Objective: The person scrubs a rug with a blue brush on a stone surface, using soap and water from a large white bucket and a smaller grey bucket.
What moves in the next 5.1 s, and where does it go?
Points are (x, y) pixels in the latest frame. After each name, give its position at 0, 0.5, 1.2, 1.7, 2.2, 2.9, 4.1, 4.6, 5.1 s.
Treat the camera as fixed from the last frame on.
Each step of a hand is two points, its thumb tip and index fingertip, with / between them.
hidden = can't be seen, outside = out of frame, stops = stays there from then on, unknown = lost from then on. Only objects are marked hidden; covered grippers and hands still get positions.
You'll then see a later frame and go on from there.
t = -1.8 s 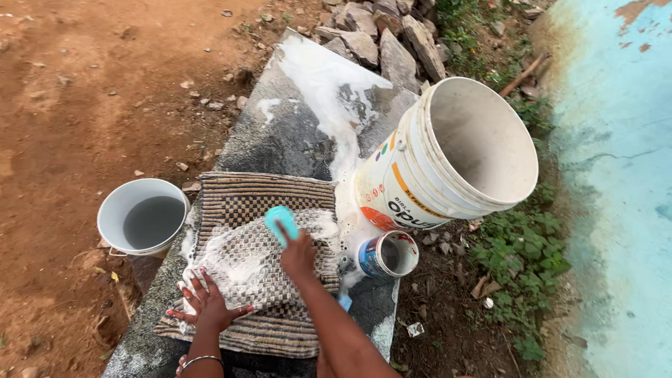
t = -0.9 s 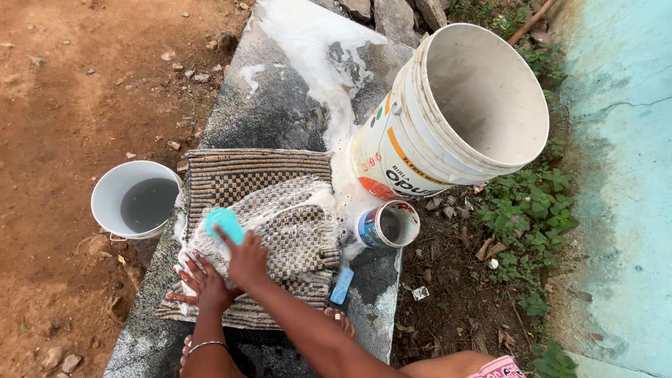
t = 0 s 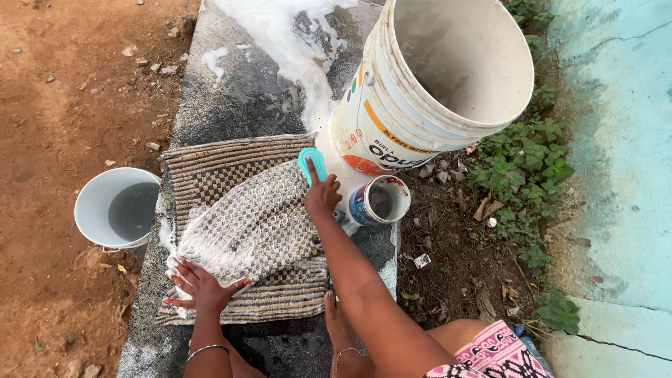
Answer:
turquoise blue scrub brush: (314, 170) (313, 184) (277, 184) (312, 165) (316, 159) (299, 177) (246, 195) (231, 172) (242, 168)
left hand: (249, 284)/(185, 263) (248, 287)/(185, 267) (248, 284)/(187, 265) (250, 285)/(185, 265) (249, 283)/(188, 263) (249, 280)/(183, 258) (268, 209)/(223, 189) (235, 191)/(240, 160) (247, 187)/(258, 156)
right hand: (309, 197)/(306, 162) (307, 207)/(300, 175) (280, 211)/(267, 181) (307, 188)/(297, 156) (310, 180)/(307, 148) (293, 203)/(289, 168) (309, 206)/(322, 189) (310, 204)/(323, 188) (309, 213)/(319, 186)

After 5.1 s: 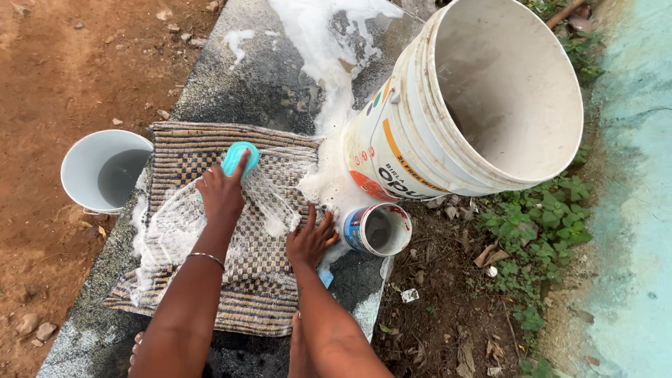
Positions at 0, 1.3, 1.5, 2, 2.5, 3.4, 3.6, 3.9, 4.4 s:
turquoise blue scrub brush: (234, 167) (260, 212) (226, 181) (256, 192) (288, 200) (294, 194) (296, 186) (284, 178) (225, 166)
left hand: (235, 188)/(255, 158) (249, 224)/(269, 194) (216, 199)/(238, 169) (251, 201)/(276, 180) (279, 206)/(306, 187) (288, 199)/(316, 189) (285, 193)/(314, 178) (282, 193)/(303, 169) (230, 187)/(235, 153)
right hand: (297, 230)/(314, 203) (299, 226)/(314, 200) (299, 227)/(313, 201) (302, 229)/(315, 200) (307, 225)/(335, 207) (321, 222)/(344, 206) (320, 224)/(343, 205) stops

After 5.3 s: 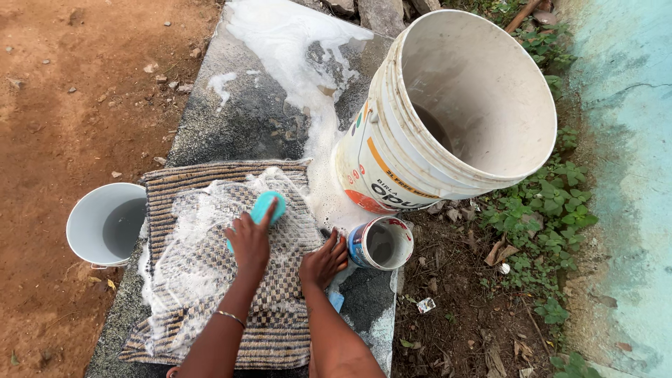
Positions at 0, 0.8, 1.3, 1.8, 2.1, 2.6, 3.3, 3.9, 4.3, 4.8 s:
turquoise blue scrub brush: (260, 216) (271, 216) (268, 207) (259, 200) (264, 194) (275, 201) (223, 179) (247, 213) (200, 199) (186, 207)
left hand: (257, 226)/(272, 199) (269, 227)/(288, 205) (269, 221)/(284, 194) (262, 213)/(277, 187) (258, 203)/(278, 178) (270, 210)/(293, 187) (231, 189)/(241, 158) (250, 225)/(263, 198) (211, 213)/(213, 178) (202, 221)/(200, 186)

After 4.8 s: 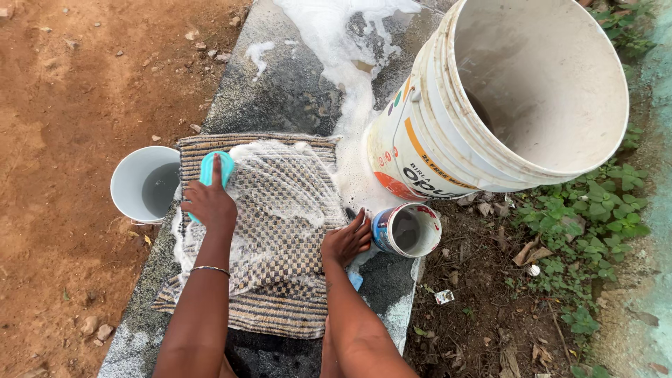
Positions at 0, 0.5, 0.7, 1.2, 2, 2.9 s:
turquoise blue scrub brush: (212, 178) (194, 180) (273, 214) (248, 208) (196, 206) (287, 208)
left hand: (227, 194)/(227, 158) (212, 198)/(213, 160) (269, 229)/(285, 201) (248, 223)/(257, 192) (205, 222)/(202, 187) (281, 215)/(300, 190)

